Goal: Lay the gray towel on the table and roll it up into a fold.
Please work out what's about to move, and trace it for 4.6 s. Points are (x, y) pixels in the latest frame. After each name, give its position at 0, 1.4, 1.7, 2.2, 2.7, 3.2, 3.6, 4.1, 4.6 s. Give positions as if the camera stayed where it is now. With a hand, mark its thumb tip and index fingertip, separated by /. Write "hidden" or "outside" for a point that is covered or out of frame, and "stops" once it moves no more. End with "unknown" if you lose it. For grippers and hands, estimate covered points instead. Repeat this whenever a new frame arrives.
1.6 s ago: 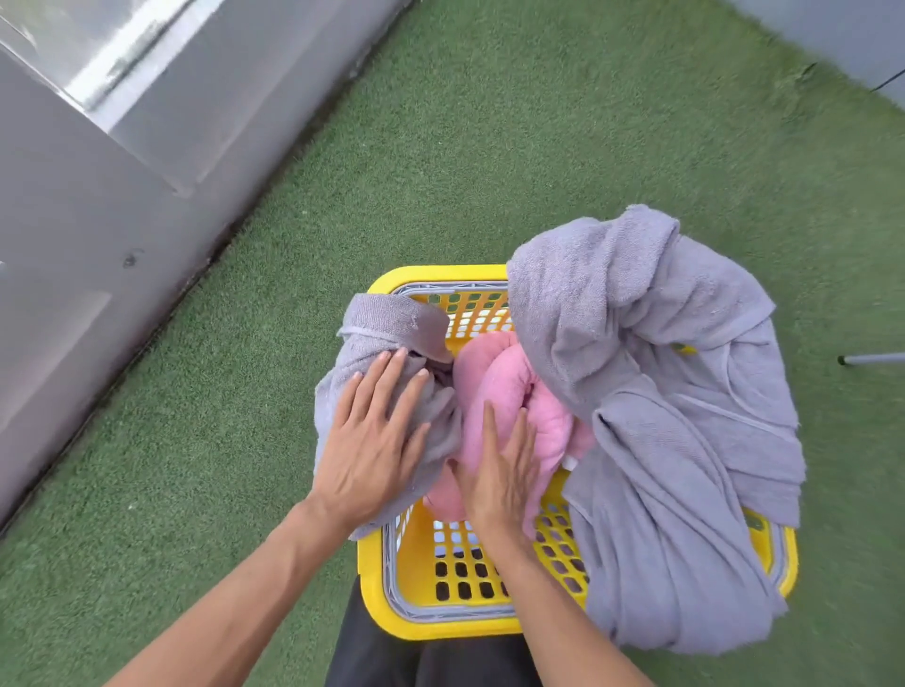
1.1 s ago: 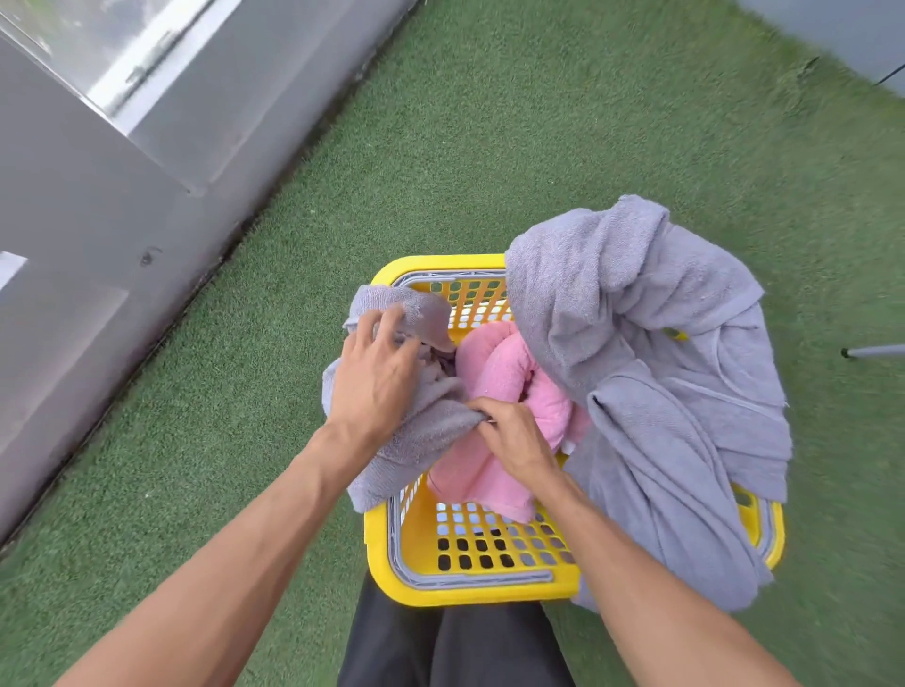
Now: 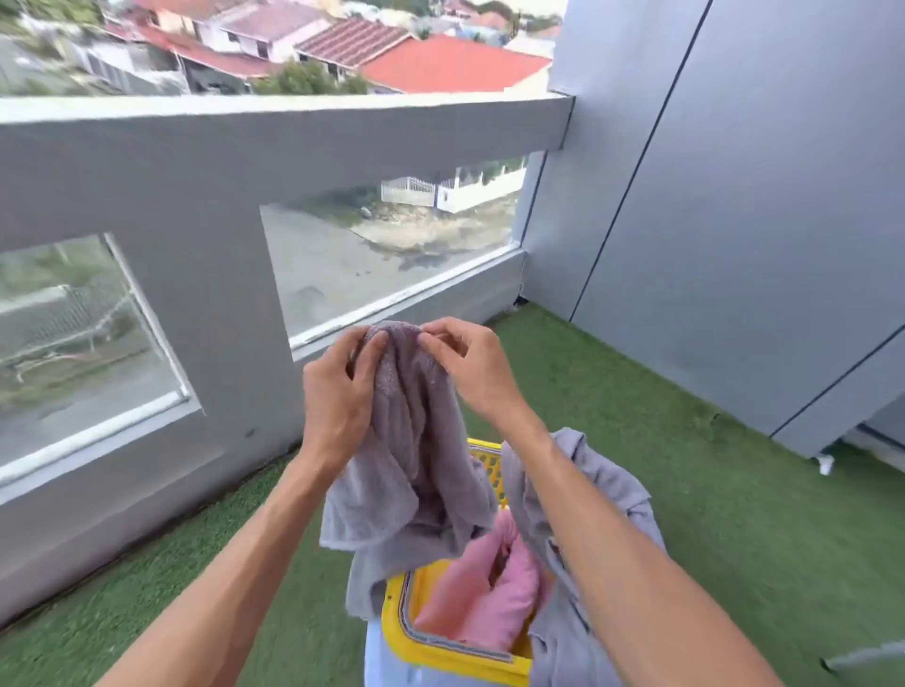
gray towel: (407, 460) hidden hidden hidden outside outside outside outside outside

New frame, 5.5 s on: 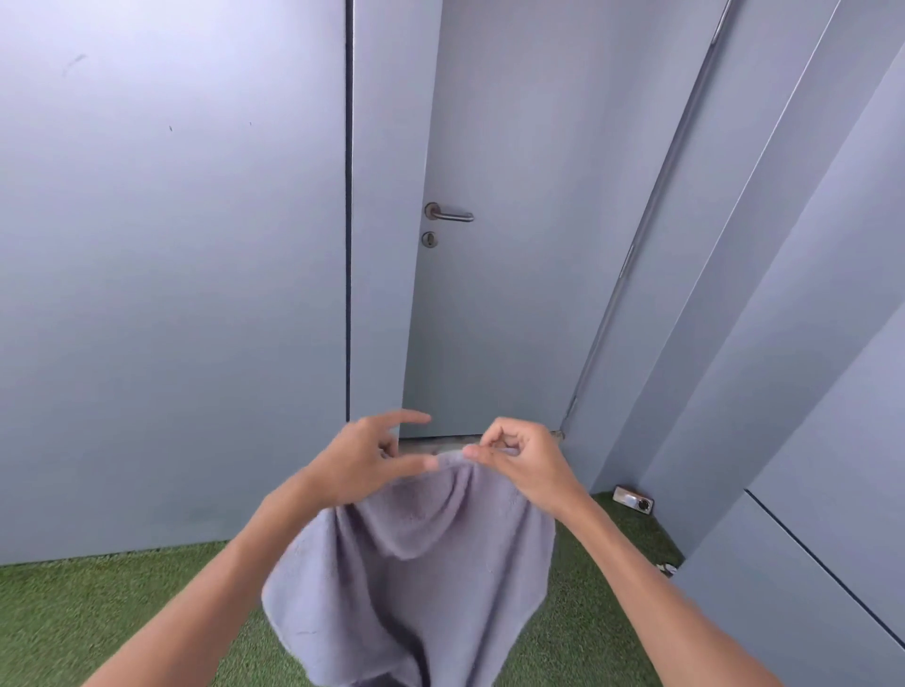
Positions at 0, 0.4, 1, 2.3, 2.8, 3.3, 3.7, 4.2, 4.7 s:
gray towel: (417, 567) (411, 545) (402, 588) (436, 595) (448, 602) (429, 606) (430, 662) outside outside
left hand: (438, 457)/(434, 424) (412, 418)/(404, 437) (478, 444)/(460, 465) (472, 460)/(454, 467) (437, 513)/(384, 518) (450, 517)/(411, 521) (418, 555)/(382, 577) outside outside
right hand: (464, 449)/(483, 458) (510, 478)/(531, 500) (430, 507)/(436, 517) (508, 468)/(502, 460) (521, 467)/(525, 480) (482, 504)/(491, 512) (531, 571)/(516, 540) outside outside

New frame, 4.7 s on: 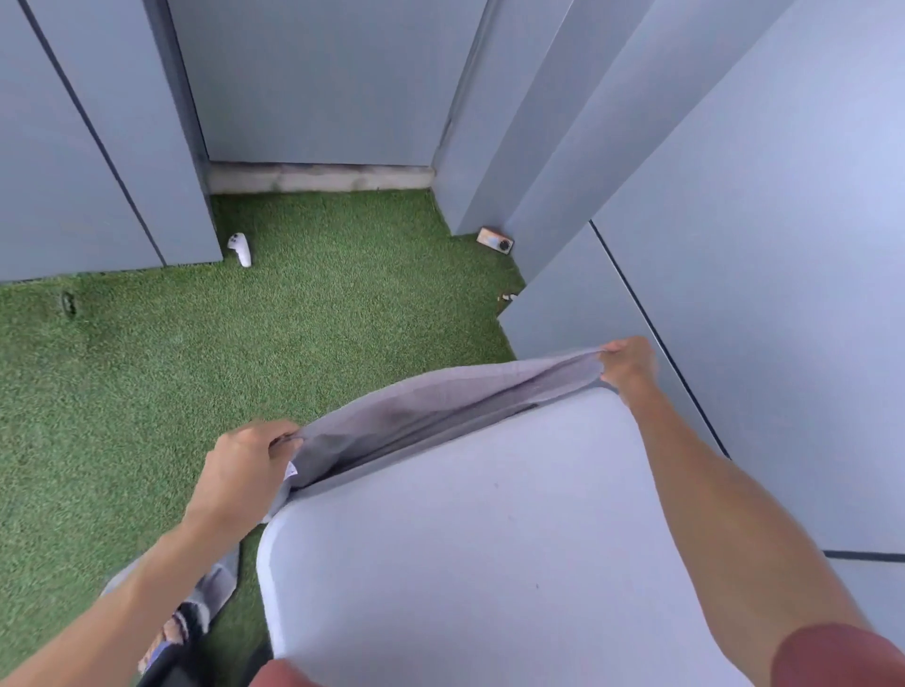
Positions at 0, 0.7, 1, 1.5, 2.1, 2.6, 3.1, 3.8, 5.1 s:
gray towel: (417, 414) (424, 439) (444, 446) (447, 470) (481, 539) (528, 660) outside outside outside
left hand: (293, 440)/(298, 450) (316, 510)/(322, 503) (303, 558)/(308, 558) (318, 684)/(334, 685) outside outside outside outside outside
right hand: (601, 368)/(594, 363) (631, 395)/(621, 388) (645, 418)/(634, 408) (684, 489)/(670, 477) (773, 656)/(756, 639) outside outside outside outside

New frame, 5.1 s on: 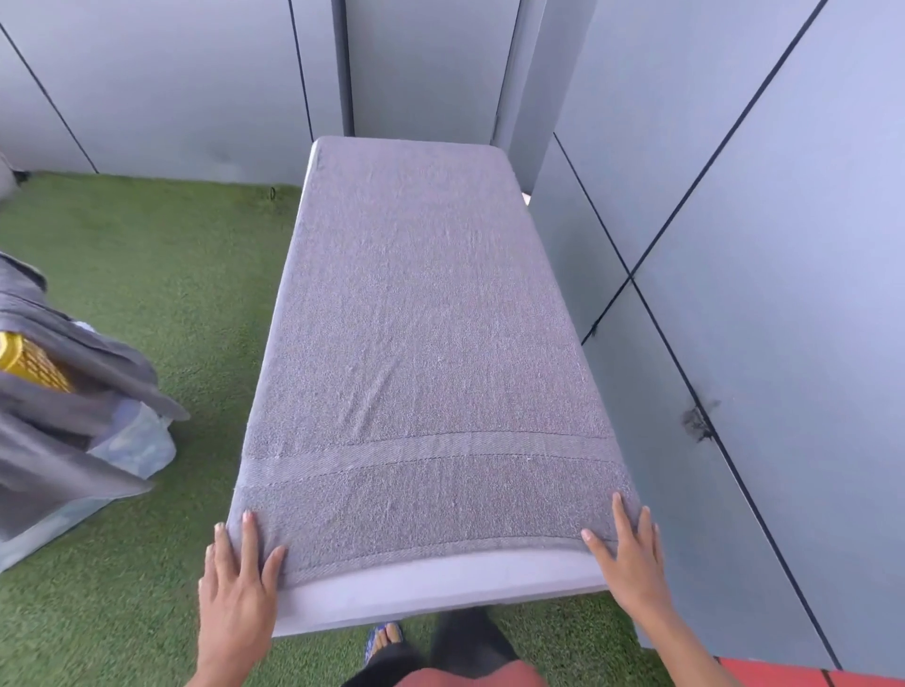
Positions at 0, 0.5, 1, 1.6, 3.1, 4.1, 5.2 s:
gray towel: (417, 312) (417, 312) (417, 312) (417, 312) (408, 229) (409, 246) (398, 291)
left hand: (271, 557)/(269, 549) (299, 528)/(271, 504) (189, 516)/(175, 486) (151, 346)/(159, 333) (307, 141)/(316, 145) (288, 215)/(299, 209) (240, 349)/(257, 337)
right hand: (586, 530)/(621, 493) (452, 495)/(461, 454) (258, 471)/(274, 440) (212, 333)/(230, 324) (302, 163)/(303, 167) (288, 222)/(297, 227) (269, 369)/(298, 344)

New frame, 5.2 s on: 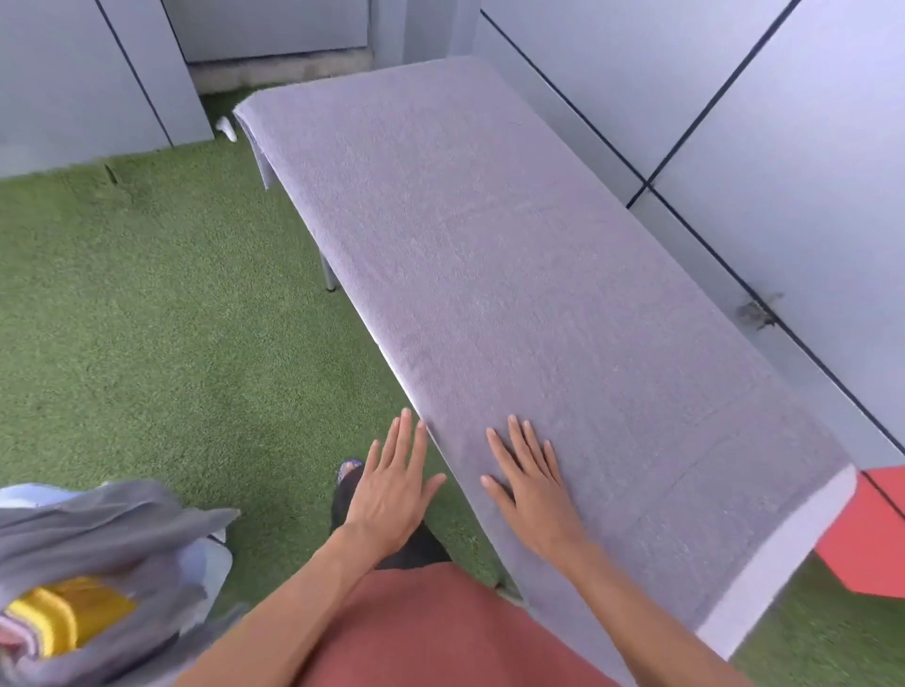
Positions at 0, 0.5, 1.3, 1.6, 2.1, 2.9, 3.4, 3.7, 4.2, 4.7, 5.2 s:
gray towel: (516, 297) (516, 297) (538, 313) (554, 310) (556, 315) (544, 311) (541, 316) (539, 312) stops
left hand: (439, 469)/(415, 435) (563, 637)/(521, 568) (709, 656)/(678, 623) outside/(659, 667) (653, 685)/(667, 681) outside outside/(637, 683) outside (625, 682)/(627, 669) outside/(626, 656) (627, 652)/(637, 643)
right hand: (489, 476)/(495, 428) (583, 609)/(583, 547) (849, 489)/(827, 470) (844, 461)/(835, 456) (849, 463)/(840, 468) (842, 453)/(849, 457) (840, 471)/(832, 459) (843, 458)/(836, 459) (832, 442)/(843, 438) (827, 451)/(816, 442) (828, 444)/(833, 438)

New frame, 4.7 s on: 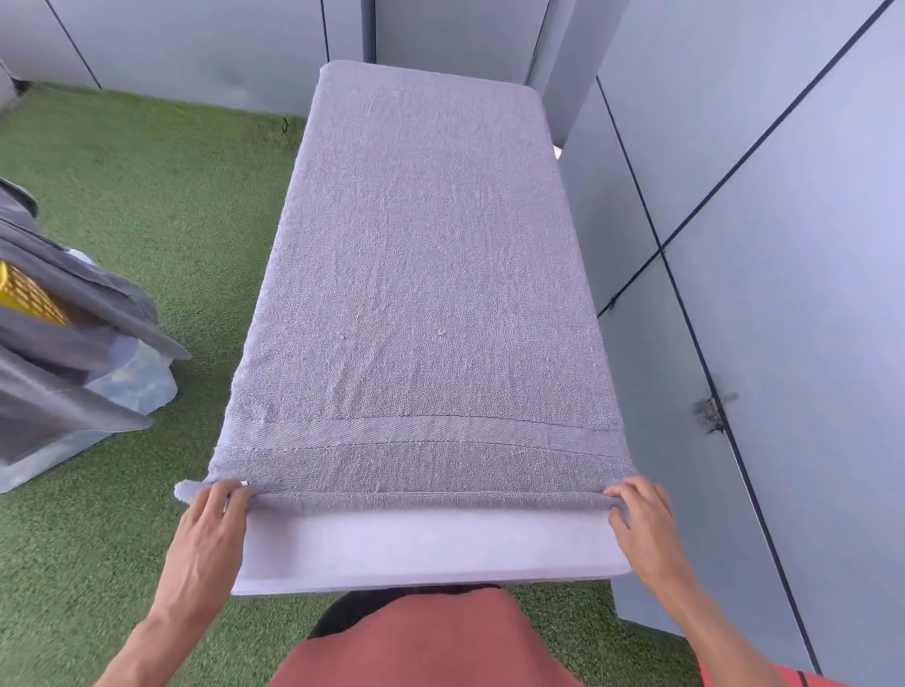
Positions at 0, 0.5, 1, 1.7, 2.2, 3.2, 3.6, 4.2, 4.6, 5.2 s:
left hand: (217, 539)/(242, 501) (245, 500)/(246, 485) (220, 542)/(243, 492) (234, 478)/(231, 474) (224, 488)/(243, 466) (239, 475)/(248, 458) (244, 458)/(253, 447) (248, 453)/(258, 441) (231, 451)/(250, 435) (237, 446)/(260, 436)
right hand: (619, 519)/(611, 502) (618, 508)/(619, 498) (611, 522)/(614, 498) (620, 487)/(615, 482) (624, 497)/(613, 479) (607, 486)/(603, 469) (602, 467)/(597, 455) (611, 469)/(593, 457) (601, 456)/(593, 450) (604, 466)/(591, 457)

